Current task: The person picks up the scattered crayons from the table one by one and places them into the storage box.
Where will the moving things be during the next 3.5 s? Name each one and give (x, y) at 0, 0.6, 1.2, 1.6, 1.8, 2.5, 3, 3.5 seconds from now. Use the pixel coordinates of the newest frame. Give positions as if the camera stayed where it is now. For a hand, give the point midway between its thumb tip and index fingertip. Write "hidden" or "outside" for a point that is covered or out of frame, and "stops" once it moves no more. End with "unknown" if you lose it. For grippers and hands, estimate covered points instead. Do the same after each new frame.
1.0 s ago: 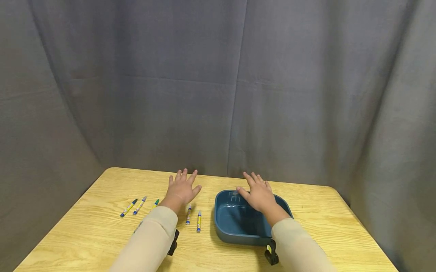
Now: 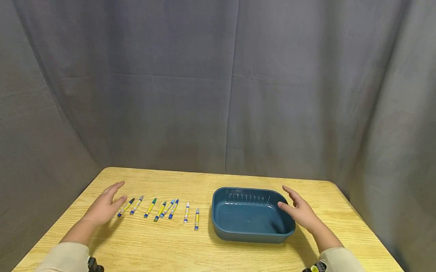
dark green crayon with yellow wrapper: (126, 207) (126, 207) (127, 206) (127, 205) (127, 206) (165, 188) (198, 186) (228, 189)

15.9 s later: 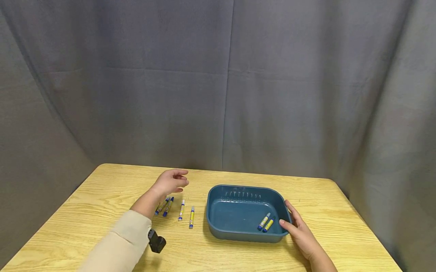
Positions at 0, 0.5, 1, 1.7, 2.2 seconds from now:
green crayon with yellow wrapper: hidden (145, 205) (145, 205) (145, 204) (153, 197)
left hand: (190, 175) (157, 181) (149, 193) (151, 198) (158, 192)

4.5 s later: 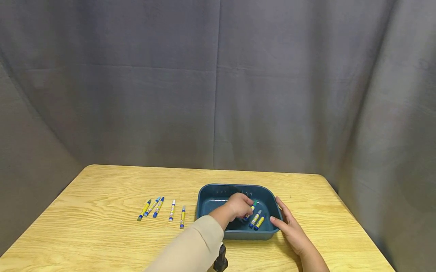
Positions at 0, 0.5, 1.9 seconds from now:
left hand: (252, 206) (253, 211) (240, 196)

